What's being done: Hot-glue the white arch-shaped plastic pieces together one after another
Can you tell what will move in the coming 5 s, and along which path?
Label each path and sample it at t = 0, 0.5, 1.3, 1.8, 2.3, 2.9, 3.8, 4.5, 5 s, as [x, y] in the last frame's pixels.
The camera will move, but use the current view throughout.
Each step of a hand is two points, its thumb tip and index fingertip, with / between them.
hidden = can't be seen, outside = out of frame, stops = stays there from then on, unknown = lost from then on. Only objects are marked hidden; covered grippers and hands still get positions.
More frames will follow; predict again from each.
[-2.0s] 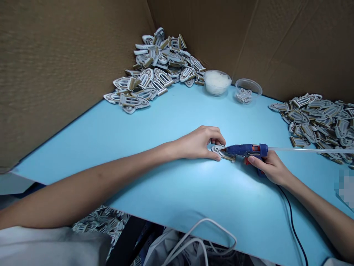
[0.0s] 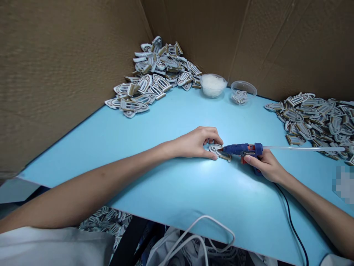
blue hot glue gun: [245, 150] [244, 149] [261, 139] [249, 150] [245, 153] [245, 153] [244, 154] [261, 137] [246, 145]
white arch-shaped plastic piece: [220, 151] [219, 152] [221, 152] [223, 157] [224, 156] [224, 156] [225, 157] [225, 152] [224, 140]
left hand: [218, 160]/[223, 148] [218, 160]/[223, 149] [220, 159]/[229, 146] [214, 154]/[220, 149] [216, 155]/[217, 149] [217, 155]/[217, 149] [217, 156]/[218, 149] [216, 158]/[219, 150] [215, 147]/[216, 139]
right hand: [241, 156]/[244, 165] [241, 155]/[247, 165] [259, 145]/[249, 152] [245, 156]/[247, 164] [242, 159]/[249, 167] [242, 159]/[253, 167] [242, 160]/[248, 167] [259, 141]/[253, 150] [250, 151]/[249, 139]

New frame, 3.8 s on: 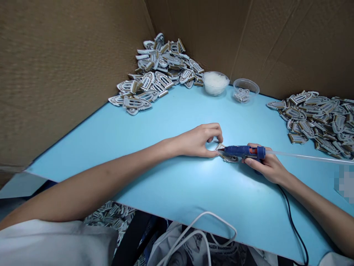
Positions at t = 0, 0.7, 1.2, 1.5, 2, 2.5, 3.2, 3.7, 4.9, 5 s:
blue hot glue gun: [247, 151] [264, 135] [248, 143] stops
white arch-shaped plastic piece: [227, 154] [227, 149] [227, 138] [237, 155] hidden hidden hidden hidden hidden hidden
white arch-shaped plastic piece: hidden hidden hidden hidden hidden hidden hidden [178, 97] [225, 152] [225, 152]
left hand: [219, 153]/[220, 147] [219, 155]/[221, 148] [218, 144]/[219, 137] [228, 160]/[234, 150] [192, 105]/[192, 94] [162, 91]/[164, 85] [161, 92]/[166, 91] [187, 98]/[188, 96] [222, 162]/[236, 134] [221, 162]/[236, 133]
right hand: [244, 158]/[250, 165] [261, 138]/[255, 148] [252, 149]/[251, 138] [241, 159]/[233, 147] [288, 114]/[289, 109] [219, 82]/[213, 86] [231, 84]/[230, 83] [236, 141]/[234, 142] [228, 145]/[219, 149] [228, 146]/[219, 151]

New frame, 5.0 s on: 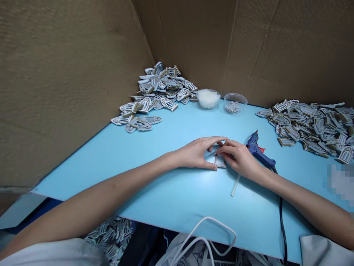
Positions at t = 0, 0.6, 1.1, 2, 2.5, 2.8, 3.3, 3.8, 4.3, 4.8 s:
blue hot glue gun: [256, 149] [250, 148] [243, 154] [238, 154] [238, 155] [238, 154] [243, 152] [251, 149] [242, 157] [234, 156]
left hand: [217, 169]/[229, 140] [216, 165]/[220, 155] [216, 165]/[216, 156] [218, 165]/[216, 156] [219, 165]/[216, 156] [219, 165]/[216, 156] [219, 165]/[217, 155] [216, 158]/[223, 149] [209, 158]/[219, 154] [214, 160]/[219, 155]
right hand: [222, 153]/[214, 158] [252, 158]/[258, 156] [241, 161]/[244, 169] [238, 162]/[246, 171] [238, 161]/[246, 170] [239, 161]/[246, 170] [242, 158]/[240, 165] [251, 157]/[245, 163] [240, 164]/[243, 173] [236, 163]/[238, 171]

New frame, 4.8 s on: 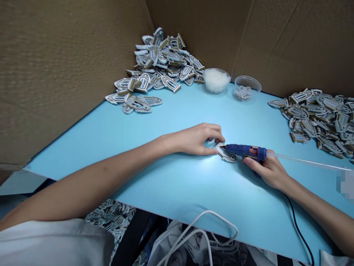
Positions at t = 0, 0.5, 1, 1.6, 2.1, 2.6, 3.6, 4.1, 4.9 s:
blue hot glue gun: [247, 151] [248, 151] [248, 151] [250, 151] [249, 152] [248, 151] [263, 151] [257, 154] [251, 155]
left hand: [219, 152]/[225, 147] [219, 152]/[225, 148] [220, 152]/[224, 148] [221, 154]/[224, 149] [221, 154]/[224, 149] [220, 154]/[224, 149] [217, 152]/[218, 149] [219, 161]/[224, 150] [221, 159]/[225, 151]
right hand: [244, 158]/[244, 166] [243, 156]/[247, 166] [243, 158]/[244, 164] [246, 157]/[246, 164] [245, 157]/[248, 166] [245, 157]/[250, 166] [261, 157]/[252, 160] [254, 160]/[252, 166] [248, 160]/[256, 170]

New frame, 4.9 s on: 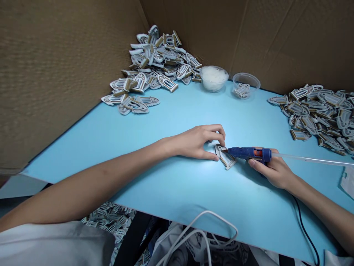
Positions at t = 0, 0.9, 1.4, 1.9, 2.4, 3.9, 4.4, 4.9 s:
blue hot glue gun: [251, 154] [263, 141] [248, 146] [249, 147] [249, 147] [249, 147] [246, 145] [242, 144]
white arch-shaped plastic piece: [225, 157] [225, 157] [228, 138] hidden hidden hidden hidden hidden
white arch-shaped plastic piece: [168, 83] [168, 83] [168, 83] [168, 83] hidden [211, 123] [219, 143] [219, 144]
left hand: [220, 159]/[224, 151] [220, 160]/[224, 149] [223, 142]/[222, 135] [333, 84]/[317, 60] [173, 93]/[178, 90] [213, 136]/[209, 122] [219, 156]/[220, 136] [219, 157]/[219, 135]
right hand: [247, 159]/[256, 170] [256, 149]/[254, 148] [246, 159]/[247, 141] [274, 132]/[263, 138] [256, 122]/[251, 124] [223, 111]/[232, 105] [224, 139]/[220, 140] [220, 140]/[220, 139]

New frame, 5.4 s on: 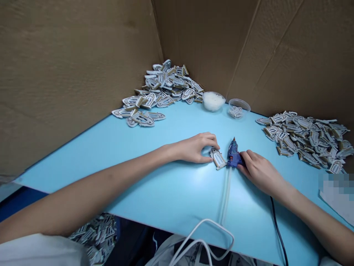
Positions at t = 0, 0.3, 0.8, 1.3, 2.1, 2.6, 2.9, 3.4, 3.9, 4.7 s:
blue hot glue gun: [234, 155] [252, 152] [241, 159] [241, 159] [240, 162] [257, 150] [257, 152] [248, 160] [243, 161] [243, 161]
white arch-shaped plastic piece: [218, 158] [220, 158] [219, 159] [218, 158] [217, 159] [221, 159] [222, 162] stops
left hand: [212, 159]/[219, 153] [214, 165]/[216, 154] [218, 167]/[216, 156] [217, 168]/[217, 156] [218, 169]/[217, 157] [217, 165]/[224, 153] [208, 163]/[226, 160] [216, 164]/[222, 156] [216, 165]/[221, 158] [216, 167]/[222, 158]
right hand: [241, 165]/[241, 163] [247, 161]/[245, 167] [236, 164]/[239, 173] [236, 165]/[249, 175] [239, 165]/[239, 173] [254, 153]/[247, 162] [256, 156]/[248, 163] [244, 163]/[243, 171] [238, 165]/[241, 174] [237, 164]/[246, 176]

